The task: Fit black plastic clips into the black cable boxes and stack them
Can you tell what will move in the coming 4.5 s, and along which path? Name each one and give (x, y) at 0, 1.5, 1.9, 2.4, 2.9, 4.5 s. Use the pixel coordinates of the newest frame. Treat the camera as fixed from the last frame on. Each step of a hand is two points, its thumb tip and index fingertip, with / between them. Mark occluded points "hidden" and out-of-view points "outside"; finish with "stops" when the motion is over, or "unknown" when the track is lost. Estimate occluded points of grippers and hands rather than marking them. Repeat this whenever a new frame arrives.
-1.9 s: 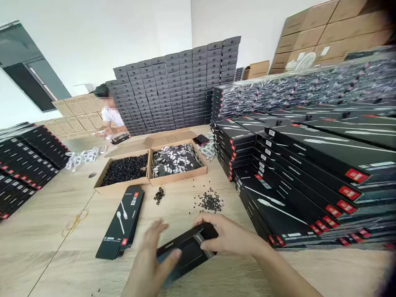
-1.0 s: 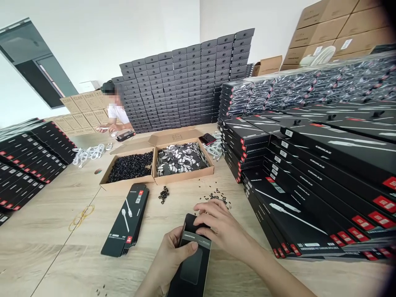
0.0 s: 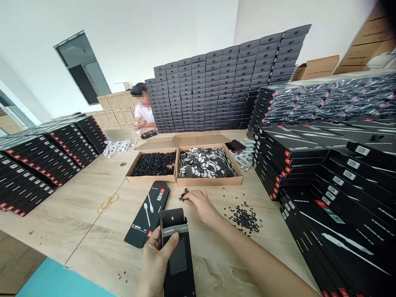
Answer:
black cable box: (177, 256) (223, 262) (246, 248) (390, 264) (361, 244) (361, 244)
black cable box: (147, 213) (147, 213) (147, 213) (147, 213) hidden (215, 227)
left hand: (177, 230)/(173, 219) (229, 244)/(216, 224) (213, 201)/(213, 201) (190, 198)/(172, 188) unknown
right hand: (186, 200)/(183, 201) (219, 220)/(221, 225) (278, 265)/(241, 228) (355, 261)/(357, 243) (244, 245)/(234, 234) (252, 231)/(248, 231)

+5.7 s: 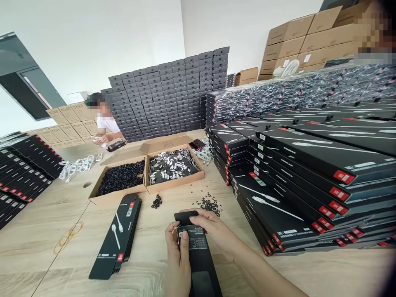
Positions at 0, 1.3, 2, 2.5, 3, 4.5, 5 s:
black cable box: (198, 256) (199, 267) (198, 266) (173, 245) (186, 261) (170, 254) (143, 261)
left hand: (185, 231)/(180, 224) (181, 235)/(177, 224) (181, 234)/(178, 223) (142, 230)/(142, 237) (180, 266)/(172, 229) (165, 233)/(179, 236) (138, 240)/(153, 237)
right hand: (191, 216)/(181, 214) (190, 223)/(186, 230) (184, 225)/(189, 233) (191, 253)/(193, 236) (196, 249)/(189, 220) (196, 213)/(196, 218) (159, 202)/(158, 201)

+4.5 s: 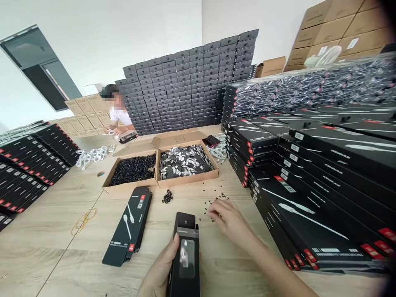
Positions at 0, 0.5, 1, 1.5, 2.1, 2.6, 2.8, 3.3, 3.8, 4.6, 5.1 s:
black cable box: (186, 257) (157, 258) (170, 255) (185, 262) (187, 264) (188, 264) (188, 264) (184, 270) (197, 246) (321, 218) (303, 206)
small black plastic clip: hidden (170, 197) (178, 216) hidden hidden hidden hidden hidden hidden hidden hidden
left hand: (178, 232)/(193, 236) (150, 236)/(165, 234) (167, 235)/(169, 218) (187, 245)/(188, 224) (188, 247)/(190, 229) (190, 249)/(191, 229) (193, 255)/(191, 229) (183, 259)/(185, 229) (164, 216)/(171, 212) (286, 215)/(258, 197) (143, 216)/(124, 203)
right hand: (211, 214)/(211, 220) (170, 198)/(169, 197) (180, 216)/(176, 213) (191, 219)/(195, 223) (187, 227)/(187, 227) (194, 226)/(198, 224) (194, 227)/(199, 224) (190, 231)/(193, 227) (233, 259)/(207, 238) (297, 270)/(284, 260) (234, 254)/(224, 257)

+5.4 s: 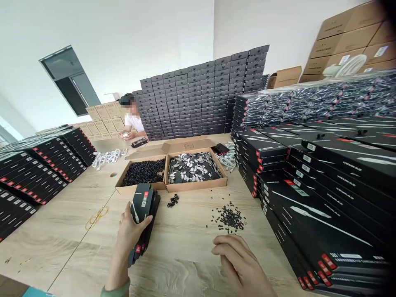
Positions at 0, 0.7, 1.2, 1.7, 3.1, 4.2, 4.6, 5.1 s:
black cable box: (139, 218) (210, 261) (218, 257) (198, 250) (223, 270) (223, 276) (221, 279) (207, 270)
left hand: (149, 213)/(129, 202) (204, 256)/(212, 245) (216, 251)/(218, 241) (177, 217)/(184, 220) (206, 239)/(207, 238) (204, 239)/(197, 230) (201, 235)/(203, 236) (163, 238)/(173, 248)
right hand: (226, 251)/(215, 255) (198, 217)/(210, 228) (208, 216)/(214, 217) (205, 245)/(213, 256) (222, 229)/(216, 223) (212, 228)/(206, 231) (210, 238)/(206, 234) (225, 252)/(219, 240)

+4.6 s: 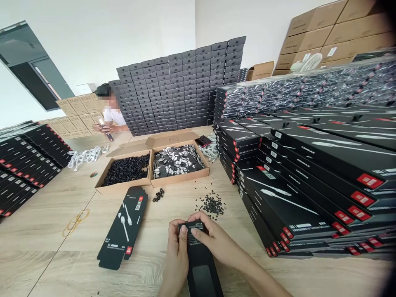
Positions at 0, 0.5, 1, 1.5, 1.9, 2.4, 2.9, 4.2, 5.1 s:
black cable box: (200, 262) (187, 257) (185, 258) (183, 255) (164, 247) (145, 249) (159, 248) (181, 252) (267, 196)
small black plastic clip: hidden hidden hidden hidden hidden (161, 191) (167, 211) hidden hidden
left hand: (183, 225)/(186, 225) (144, 234)/(156, 241) (176, 240)/(203, 257) (177, 237)/(199, 245) (161, 229)/(176, 229) (139, 237)/(148, 226) (157, 235)/(159, 219) (174, 247)/(179, 221) (147, 202)/(132, 199)
right hand: (191, 226)/(189, 223) (205, 237)/(200, 227) (198, 216)/(193, 215) (193, 221)/(193, 221) (201, 205)/(198, 210) (162, 190)/(160, 192) (170, 209)/(170, 206) (181, 215)/(187, 205) (301, 213)/(264, 179)

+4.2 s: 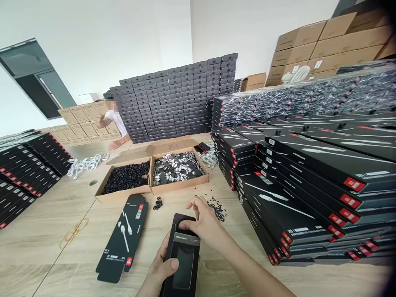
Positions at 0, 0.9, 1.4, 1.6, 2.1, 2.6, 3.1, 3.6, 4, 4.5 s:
black cable box: (183, 260) (263, 200) (272, 196) stops
black cable box: (123, 236) (122, 233) (125, 231) (124, 229) (125, 230) (126, 248) (188, 261) (173, 239) (167, 230) (188, 255)
left hand: (175, 255)/(180, 228) (147, 209)/(132, 207) (140, 218)/(121, 211) (137, 217)/(117, 209) (130, 227)/(110, 217) (134, 232)/(132, 211) (180, 253)/(198, 245) (169, 215)/(170, 213) (141, 223)/(142, 220) (182, 240)/(179, 213)
right hand: (182, 222)/(187, 212) (294, 216)/(259, 185) (264, 203)/(250, 192) (225, 218)/(219, 208) (199, 248)/(193, 247) (192, 233)/(185, 228) (181, 224)/(195, 227) (186, 230)/(186, 240) (187, 231)/(187, 224) (193, 224)/(188, 212)

